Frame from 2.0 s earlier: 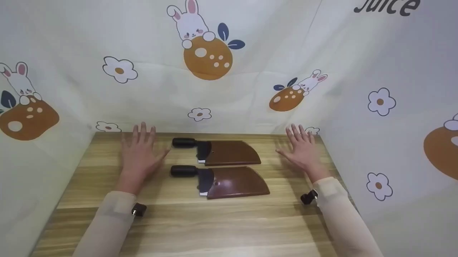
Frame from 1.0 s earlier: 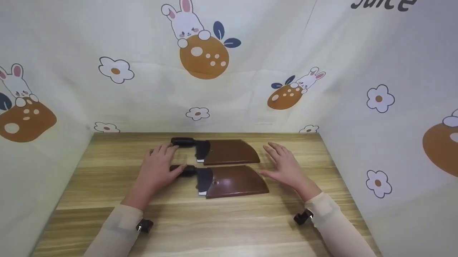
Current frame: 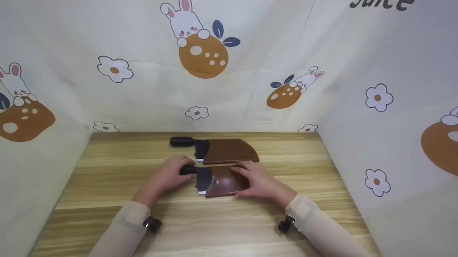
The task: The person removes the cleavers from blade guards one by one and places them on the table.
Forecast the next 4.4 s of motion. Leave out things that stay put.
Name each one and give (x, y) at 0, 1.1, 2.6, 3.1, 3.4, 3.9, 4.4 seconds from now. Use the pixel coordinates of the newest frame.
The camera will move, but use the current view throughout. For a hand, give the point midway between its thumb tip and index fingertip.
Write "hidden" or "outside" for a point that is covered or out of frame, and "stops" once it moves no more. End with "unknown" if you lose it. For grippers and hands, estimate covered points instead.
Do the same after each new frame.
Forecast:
brown leather blade guard: (234, 181) (233, 182) (245, 173) stops
left hand: (193, 172) (192, 172) (186, 165) stops
right hand: (230, 184) (223, 185) (237, 177) stops

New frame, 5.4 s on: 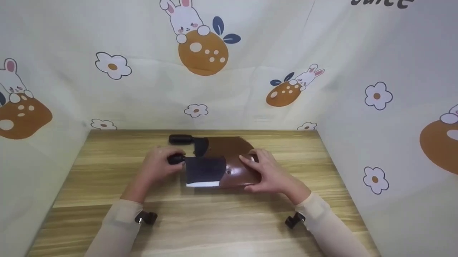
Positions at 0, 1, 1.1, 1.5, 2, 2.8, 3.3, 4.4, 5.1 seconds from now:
black-handled cleaver: (200, 170) (197, 170) (197, 171) (197, 171) (196, 171) (194, 171) (192, 170) (186, 171) (187, 176)
brown leather blade guard: (247, 171) (253, 172) (253, 173) (254, 173) (255, 173) (259, 172) (261, 172) (268, 171) (266, 176)
left hand: (182, 161) (177, 161) (176, 161) (176, 161) (175, 162) (173, 161) (170, 161) (163, 161) (165, 167)
right hand: (239, 175) (245, 175) (246, 175) (246, 175) (247, 176) (250, 176) (253, 175) (262, 174) (261, 178)

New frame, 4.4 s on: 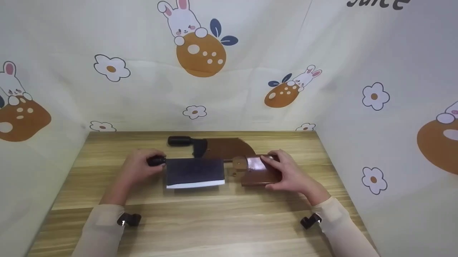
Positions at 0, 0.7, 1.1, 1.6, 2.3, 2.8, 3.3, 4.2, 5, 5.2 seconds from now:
black-handled cleaver: (185, 172) (185, 177) (187, 181) stops
brown leather blade guard: (266, 171) (265, 177) (263, 180) (262, 180) (258, 181) stops
left hand: (162, 163) (164, 169) (165, 172) (164, 173) (165, 174) (167, 172) (175, 160) (186, 143) stops
right hand: (260, 174) (259, 179) (258, 182) (257, 185) (257, 185) (255, 180) (249, 168) (227, 152) (219, 153) (219, 153)

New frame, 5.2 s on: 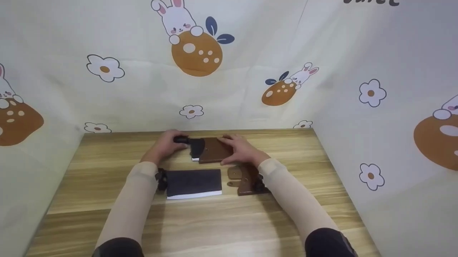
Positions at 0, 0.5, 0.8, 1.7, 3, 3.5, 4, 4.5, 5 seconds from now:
brown leather blade guard: (223, 150) (225, 147) (226, 145) (229, 145) (231, 145) (234, 147) stops
right hand: (217, 153) (218, 149) (220, 148) (222, 148) (225, 148) (228, 149) stops

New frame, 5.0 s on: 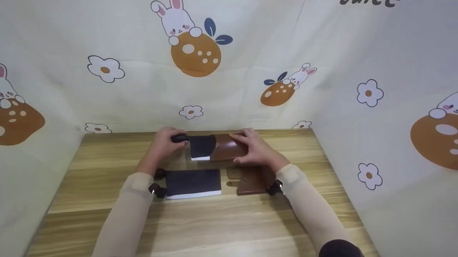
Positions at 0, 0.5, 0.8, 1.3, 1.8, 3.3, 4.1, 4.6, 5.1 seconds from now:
brown leather blade guard: (235, 148) (235, 148) (236, 148) (236, 148) (237, 147) (241, 147) (243, 147) stops
right hand: (229, 150) (229, 150) (230, 150) (231, 150) (231, 150) (235, 150) (237, 150) stops

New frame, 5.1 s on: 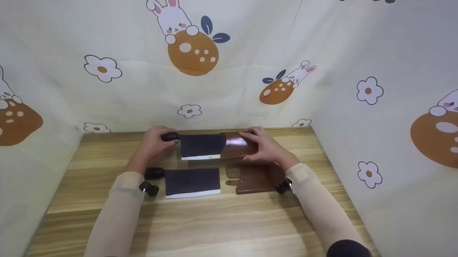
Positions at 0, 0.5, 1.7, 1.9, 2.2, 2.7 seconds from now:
black-handled cleaver: (195, 146) (192, 146) (185, 149) stops
brown leather blade guard: (244, 146) (248, 145) (255, 146) stops
left hand: (174, 139) (169, 139) (162, 141) stops
right hand: (238, 148) (243, 148) (251, 148) stops

